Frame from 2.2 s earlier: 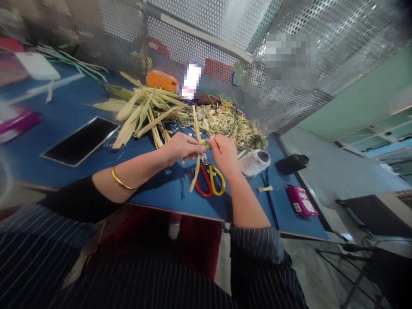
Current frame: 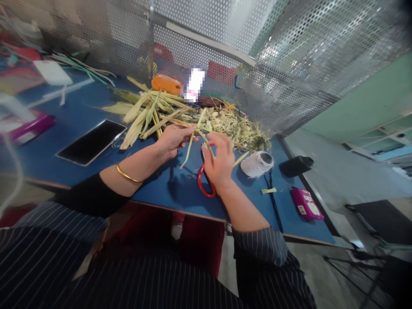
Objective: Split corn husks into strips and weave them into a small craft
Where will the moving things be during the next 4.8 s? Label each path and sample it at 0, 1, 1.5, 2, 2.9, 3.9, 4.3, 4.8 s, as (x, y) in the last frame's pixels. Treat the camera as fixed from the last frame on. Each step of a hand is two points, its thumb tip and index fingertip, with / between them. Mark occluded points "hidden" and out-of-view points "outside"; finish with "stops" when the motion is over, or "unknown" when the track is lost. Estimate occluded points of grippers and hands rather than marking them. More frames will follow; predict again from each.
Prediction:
woven corn husk strips: (196, 131) (205, 146) (205, 150) (204, 154) (204, 145) (207, 155) (207, 156) (204, 149)
left hand: (199, 130)/(198, 131) (212, 147)/(206, 152) (213, 151)/(202, 157) (210, 160)/(203, 164) (208, 139)/(204, 151) (211, 161)/(203, 168) (207, 165)/(200, 170) (211, 141)/(209, 153)
right hand: (203, 149)/(202, 143) (212, 138)/(211, 143) (216, 135)/(212, 146) (204, 146)/(203, 149) (222, 133)/(217, 148) (205, 146)/(207, 153) (205, 145)/(204, 151) (214, 137)/(211, 145)

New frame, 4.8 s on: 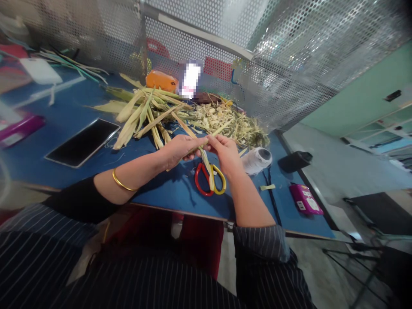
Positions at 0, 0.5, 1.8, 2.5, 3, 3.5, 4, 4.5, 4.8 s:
woven corn husk strips: (201, 147) (200, 140) (196, 132) (200, 144) (200, 149) (204, 156) (201, 139) (197, 137) (197, 137)
left hand: (208, 138)/(206, 151) (204, 137)/(207, 142) (200, 128)/(202, 133) (205, 140)/(201, 148) (205, 151)/(202, 157) (206, 161)/(199, 168) (203, 136)/(202, 144) (201, 135)/(201, 138) (199, 136)/(203, 135)
right hand: (211, 134)/(208, 142) (225, 130)/(219, 134) (205, 141)/(208, 135) (210, 135)/(207, 140) (211, 136)/(213, 148) (203, 142)/(207, 152) (207, 138)/(207, 151) (204, 142)/(204, 148) (197, 145)/(200, 152)

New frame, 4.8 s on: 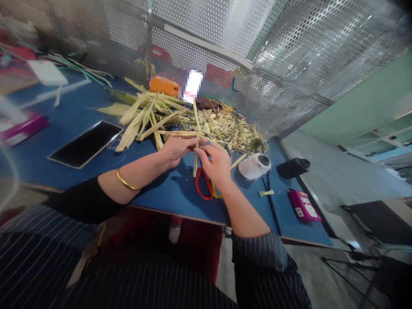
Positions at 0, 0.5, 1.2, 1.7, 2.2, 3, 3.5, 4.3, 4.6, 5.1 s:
woven corn husk strips: (198, 142) (197, 141) (199, 138) (194, 137) (192, 136) (196, 151) (190, 142) (200, 147) (205, 147) (196, 139)
left hand: (200, 140)/(204, 139) (200, 142)/(203, 140) (202, 137)/(206, 135) (198, 134)/(198, 137) (197, 129)/(198, 137) (202, 147)/(203, 154) unknown
right hand: (198, 149)/(200, 156) (194, 152)/(195, 164) (209, 144)/(209, 153) (205, 148)/(209, 157) (205, 149)/(207, 159) (208, 149)/(205, 149) (197, 155)/(194, 156) (208, 145)/(208, 148) (212, 144)/(213, 148) (203, 147)/(202, 143)

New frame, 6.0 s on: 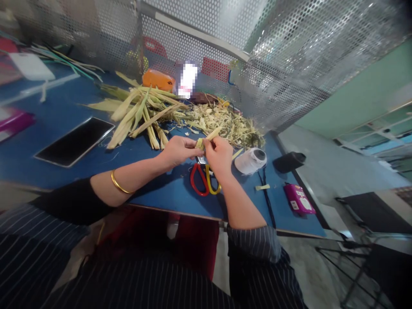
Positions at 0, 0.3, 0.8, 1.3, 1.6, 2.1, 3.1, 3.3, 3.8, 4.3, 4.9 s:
woven corn husk strips: (201, 144) (194, 135) (189, 132) (188, 126) (194, 132) (196, 136) (198, 144) (200, 148) (202, 156) (202, 154) (190, 136)
left hand: (204, 152)/(202, 154) (198, 136)/(195, 141) (195, 135)/(192, 135) (193, 132)/(192, 131) (197, 137)/(197, 138) (197, 140)/(196, 142) unknown
right hand: (205, 138)/(208, 147) (206, 138)/(208, 137) (200, 147)/(198, 151) (195, 141)/(195, 146) (213, 133)/(209, 134) (201, 143)/(202, 148) (200, 141)/(204, 142) (199, 141)/(201, 143) (215, 132)/(215, 140) (210, 134)/(206, 138) (198, 146)/(194, 141)

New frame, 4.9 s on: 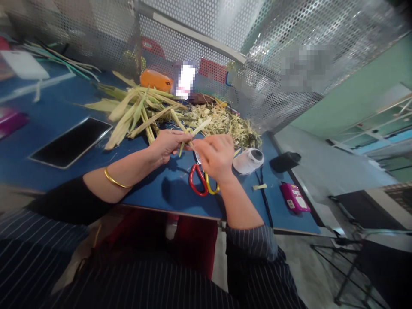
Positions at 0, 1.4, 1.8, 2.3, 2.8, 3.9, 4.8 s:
woven corn husk strips: (189, 136) (192, 138) (191, 133) (191, 138) (194, 145) (198, 148) (199, 163)
left hand: (196, 137)/(192, 141) (194, 137)/(193, 140) (193, 130)/(192, 134) (195, 137)/(192, 139) (203, 139)/(196, 149) (202, 143)/(192, 154) (203, 161)/(191, 166)
right hand: (197, 146)/(193, 141) (174, 166)/(176, 172) (199, 141)/(200, 139) (195, 146)/(198, 153) (201, 138)/(203, 143) (225, 128)/(222, 143) (203, 137)/(204, 145)

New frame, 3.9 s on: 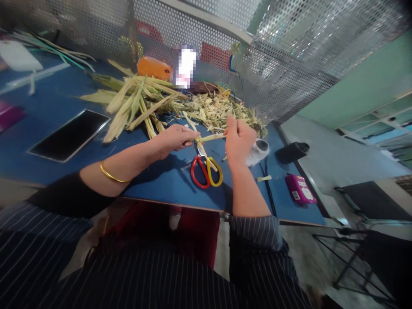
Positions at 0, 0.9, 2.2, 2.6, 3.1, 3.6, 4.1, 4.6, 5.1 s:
woven corn husk strips: (199, 140) (201, 155) (204, 145) (191, 122) (195, 129) (192, 129) (194, 126) (192, 133) (196, 135)
left hand: (203, 134)/(193, 145) (205, 153)/(192, 159) (206, 144)/(205, 151) (193, 120)/(198, 123) (204, 128)/(203, 130) (195, 127)/(196, 127) (199, 123)/(198, 132) (200, 130)/(196, 133) (203, 129)/(194, 140)
right hand: (228, 117)/(225, 134) (205, 128)/(205, 137) (209, 123)/(206, 134) (196, 133)/(194, 133) (188, 139)/(189, 150) (188, 141)/(190, 152) (196, 134)/(198, 140) (189, 141)/(190, 148) (208, 123)/(206, 132)

